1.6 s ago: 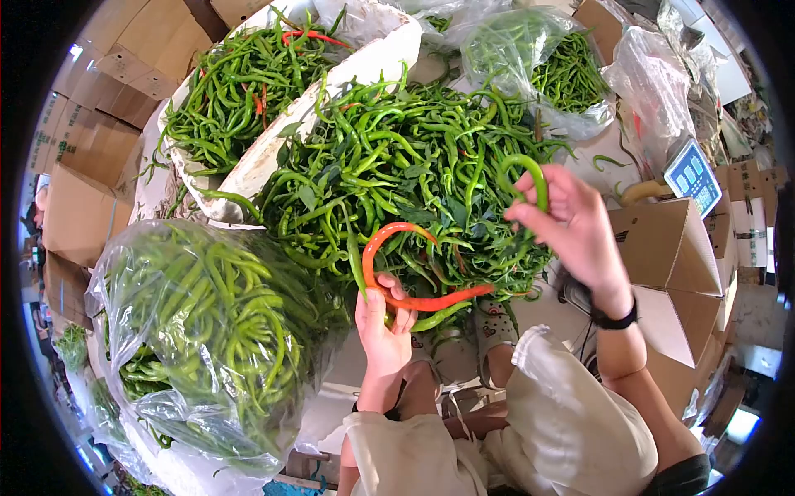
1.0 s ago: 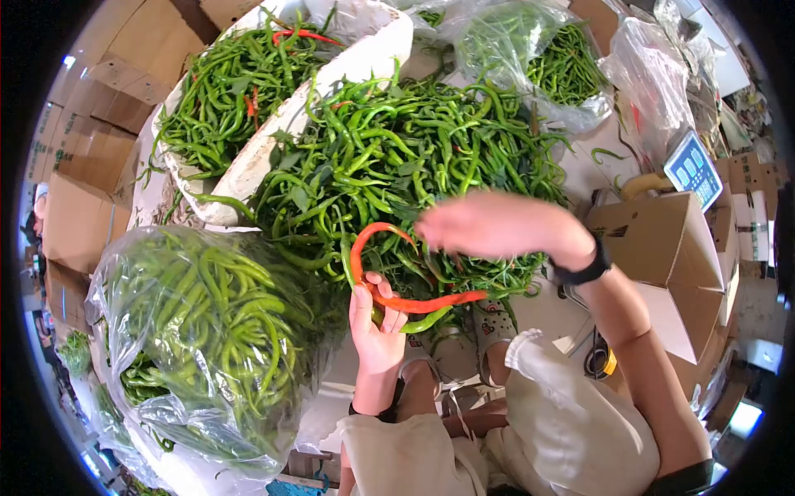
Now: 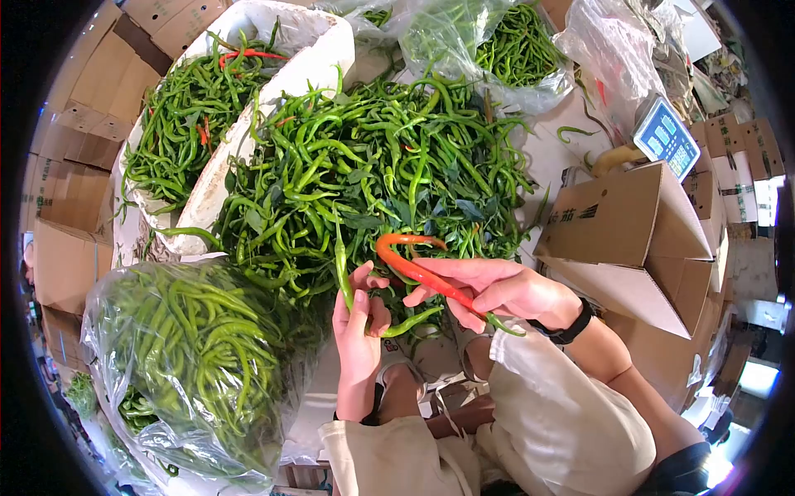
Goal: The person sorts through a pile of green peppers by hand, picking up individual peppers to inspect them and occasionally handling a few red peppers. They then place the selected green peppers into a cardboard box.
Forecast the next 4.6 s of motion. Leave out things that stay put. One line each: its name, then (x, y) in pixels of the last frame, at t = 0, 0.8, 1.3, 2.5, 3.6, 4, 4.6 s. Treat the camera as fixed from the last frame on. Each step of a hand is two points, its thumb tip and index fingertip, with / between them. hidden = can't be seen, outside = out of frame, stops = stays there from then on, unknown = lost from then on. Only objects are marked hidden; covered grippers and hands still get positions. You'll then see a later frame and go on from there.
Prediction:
curved red pepper: (420, 273) (600, 138) (561, 137) stops
slender green pepper: (347, 285) (335, 284) (333, 282) (348, 280) (357, 292) (351, 275) (299, 307)
long green pepper: hidden hidden (461, 154) (372, 278) (369, 272) (375, 261) (137, 97)
left hand: (357, 291)/(366, 265) (348, 294)/(363, 282) (347, 294)/(361, 282) (372, 282)/(372, 266) (379, 302)/(385, 282) (369, 289)/(373, 271) (313, 301)/(315, 290)
right hand: (475, 308)/(415, 262) (572, 153)/(570, 140) (482, 179)/(488, 172) (436, 301)/(431, 281) (416, 329)/(425, 312) (419, 321)/(427, 311) (370, 227)/(370, 231)

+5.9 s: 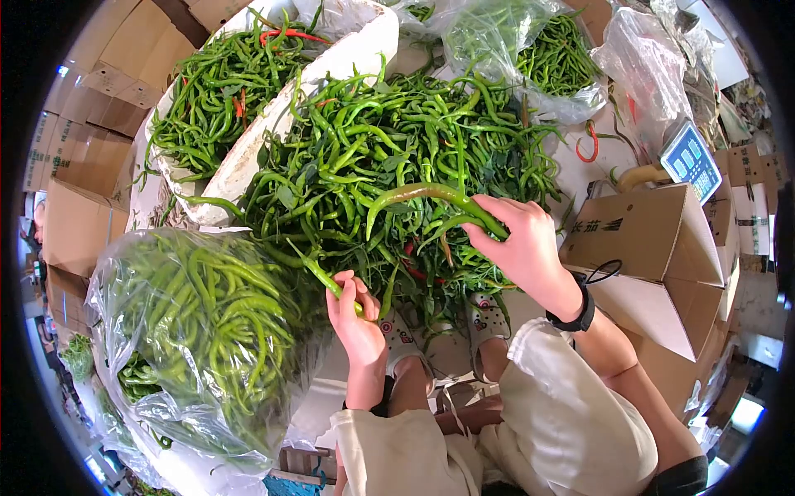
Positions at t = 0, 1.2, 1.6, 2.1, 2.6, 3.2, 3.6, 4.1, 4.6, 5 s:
slender green pepper: (329, 283) (383, 270) (383, 273) (333, 279) (332, 276) (326, 280) (335, 275) stops
brownish green pepper: (435, 191) (411, 257) (407, 249) (404, 228) hidden hidden hidden hidden hidden hidden
handful of green peppers: hidden hidden hidden hidden hidden hidden hidden (366, 184) (351, 178) (439, 177)
left hand: (347, 282)/(348, 275) (415, 289)/(410, 264) (410, 287)/(408, 264) (355, 280)/(361, 277) (353, 280)/(361, 284) (344, 283)/(353, 284) (355, 281)/(362, 281) (361, 279)/(367, 280) stops
right hand: (473, 227)/(481, 202) (438, 285)/(431, 304) (442, 285)/(425, 289) (416, 230)/(435, 237) (352, 204)/(372, 185) (385, 203)/(399, 194) (354, 184)/(369, 180) (388, 197)/(394, 186) (371, 194)/(380, 190) (470, 190)/(476, 200)

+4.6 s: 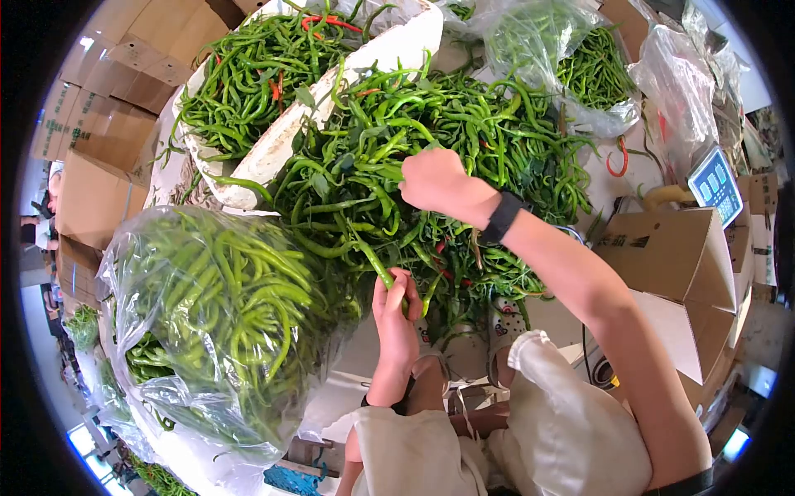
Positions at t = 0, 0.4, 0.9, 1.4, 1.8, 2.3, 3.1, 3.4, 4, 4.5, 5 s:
slender green pepper: (378, 265) (375, 266) (400, 261) (420, 263) (421, 264) (454, 264) (433, 261) (430, 265) (365, 290) (361, 286) (374, 282)
handful of green peppers: (390, 171) (482, 179) (506, 196) hidden hidden hidden hidden hidden hidden hidden hidden
long curved green pepper: hidden hidden hidden (530, 192) (597, 182) (569, 219) (621, 237) (599, 254) hidden hidden hidden
bent green pepper: hidden hidden hidden hidden hidden hidden (470, 258) (468, 264) (425, 289) (414, 289) (417, 288)
wavy green pepper: hidden hidden hidden hidden hidden hidden hidden hidden (537, 217) (530, 197) (474, 237)
left hand: (400, 274)/(405, 277) (399, 277)/(404, 276) (422, 272)/(427, 271) (437, 274)/(446, 269) (437, 274)/(449, 268) (472, 274)/(475, 270) (448, 272)/(458, 270) (447, 269)/(456, 276) (404, 303)/(395, 295) (374, 306)/(382, 295) (369, 295)/(391, 288)
right hand: (412, 190)/(421, 186) (516, 195)/(519, 206) (556, 189)/(563, 165) (534, 214)/(534, 200) (592, 191)/(584, 173) (555, 233)/(547, 227) (605, 241)/(593, 229) (568, 257)/(559, 251) (552, 238)/(552, 228) (547, 206)/(553, 193) (497, 252)/(497, 239)

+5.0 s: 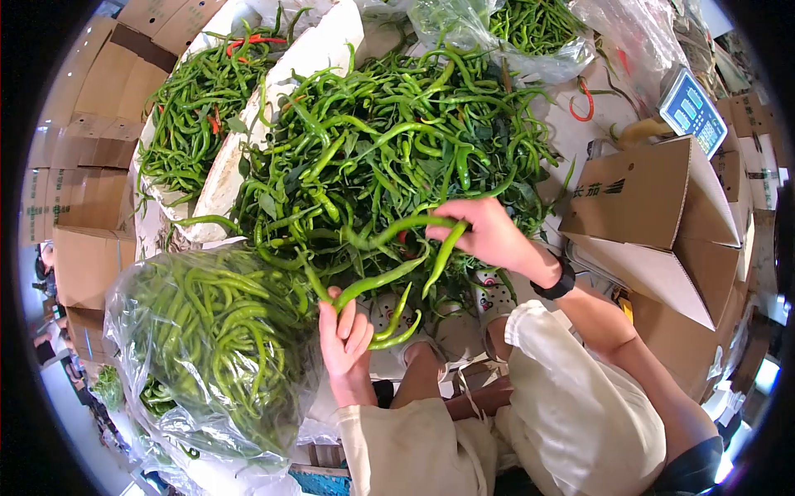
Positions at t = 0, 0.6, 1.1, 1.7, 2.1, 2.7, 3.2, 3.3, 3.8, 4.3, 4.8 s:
slender green pepper: (319, 289) (342, 290) (290, 319) (338, 297) (340, 287) (363, 278) (352, 278) (350, 277) (328, 280) (359, 288) (323, 292)
bent green pepper: (363, 286) (384, 275) (415, 266) (406, 295) (414, 268) (391, 306) (370, 263) (369, 263) (343, 276) (377, 291) (341, 295)
wavy green pepper: (410, 223) (395, 262) (455, 207) (445, 236) (458, 208) (426, 258) (493, 168) (495, 169) (429, 245) (424, 262) (227, 107)
long pointed green pepper: (445, 254) (427, 281) (509, 226) (499, 247) (511, 257) (448, 347) (563, 214) (563, 213) (501, 240) (492, 254) (340, 51)
left hand: (319, 302)/(336, 292) (388, 294)/(367, 264) (325, 301)/(328, 289) (387, 294)/(389, 281) (362, 288)/(378, 270) (361, 286)/(400, 267) (344, 296)/(355, 284) (337, 297)/(348, 287) (333, 306)/(341, 312) (406, 296)/(408, 291) (362, 291)/(368, 295)
right hand: (437, 233)/(435, 220) (408, 284)/(403, 262) (448, 245)/(435, 233) (440, 265)/(425, 257) (452, 250)/(443, 236) (417, 320)/(409, 303) (498, 209)/(483, 211) (498, 210)/(484, 211) (450, 271)/(420, 270) (441, 283)/(418, 292) (304, 95)/(320, 129)

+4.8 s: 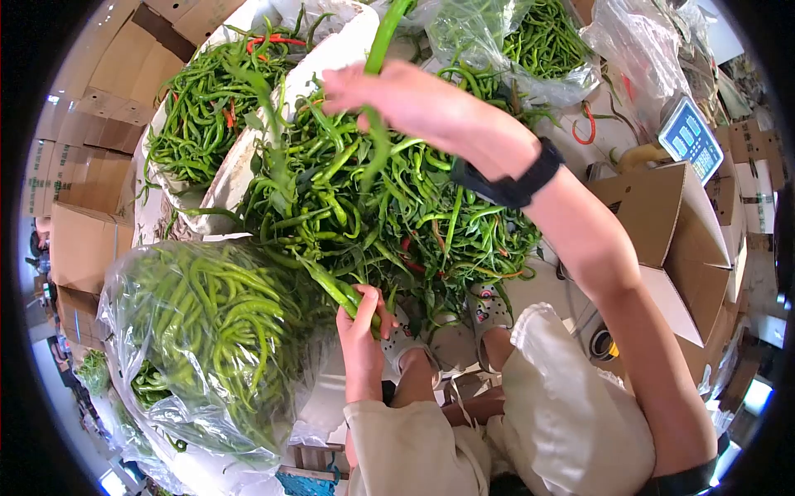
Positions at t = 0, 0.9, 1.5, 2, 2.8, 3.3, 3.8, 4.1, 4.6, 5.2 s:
slender green pepper: (333, 290) (395, 280) (364, 282) (362, 280) (330, 300) stops
bent green pepper: (350, 294) (412, 290) (379, 281) (377, 283) (338, 291) (333, 293) (331, 293) (337, 295) stops
long pointed green pepper: (378, 62) (421, 254) (393, 266) (396, 266) (334, 270) (334, 268) (334, 267) (342, 264) (339, 267) (336, 264)
curled green pepper: hidden (473, 173) (467, 173) (500, 177) hidden hidden hidden hidden hidden hidden
few green peppers: hidden hidden hidden hidden hidden (460, 76) (457, 133) (463, 189) (394, 101) hidden
left hand: (371, 291)/(376, 296) (433, 295)/(432, 291) (393, 288)/(415, 277) (390, 284)/(407, 274) (370, 300)/(366, 297) (366, 302)/(363, 303) (363, 303)/(362, 303) (367, 301)/(369, 300) (362, 293)/(364, 290) (361, 295)/(362, 293)
right hand: (341, 98)/(349, 133) (425, 262)/(404, 268) (470, 188)/(480, 183) (504, 201)/(495, 185) (425, 127)/(417, 112) (449, 110)/(453, 106) (457, 133)/(458, 131) (480, 166)/(463, 177) (398, 115)/(406, 121) (444, 141)/(458, 137)

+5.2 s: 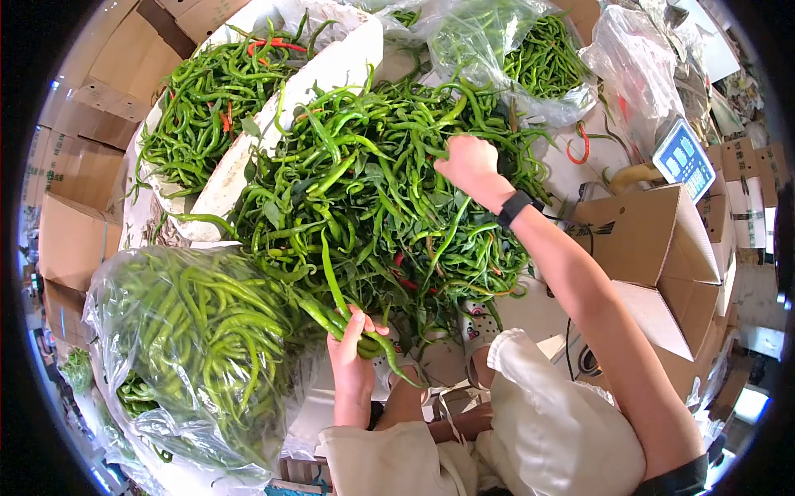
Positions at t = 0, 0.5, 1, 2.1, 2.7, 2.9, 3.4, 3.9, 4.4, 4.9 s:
slender green pepper: (320, 319) (322, 315) (323, 315) (310, 319) (340, 310) (346, 307) (357, 308) (347, 311) (343, 314) (341, 315)
bent green pepper: (333, 315) (336, 313) (338, 313) (325, 318) (353, 311) (359, 310) hidden hidden hidden hidden
long pointed green pepper: (332, 280) (337, 278) (338, 282) (325, 286) (358, 281) (368, 280) (379, 293) (368, 299) (363, 301) (362, 303)
long angled green pepper: hidden (450, 206) (435, 237) (368, 147) (419, 239) (420, 246) (401, 328) (398, 332) stops
left hand: (357, 313)/(357, 310) (361, 310)/(362, 307) (363, 310)/(364, 308) (352, 315)/(352, 315) (380, 314)/(385, 308) (386, 311)/(392, 302) (404, 322)/(402, 306) (397, 325)/(396, 310) (390, 325)/(389, 309) (390, 326)/(389, 311)
right hand: (443, 158)/(457, 155) (465, 210)/(450, 220) (456, 248)/(445, 248) (340, 105)/(319, 114) (419, 240)/(385, 237) (418, 249)/(384, 246) (414, 254)/(401, 239) (480, 167)/(483, 168) (466, 171)/(470, 159) (464, 218)/(463, 214)

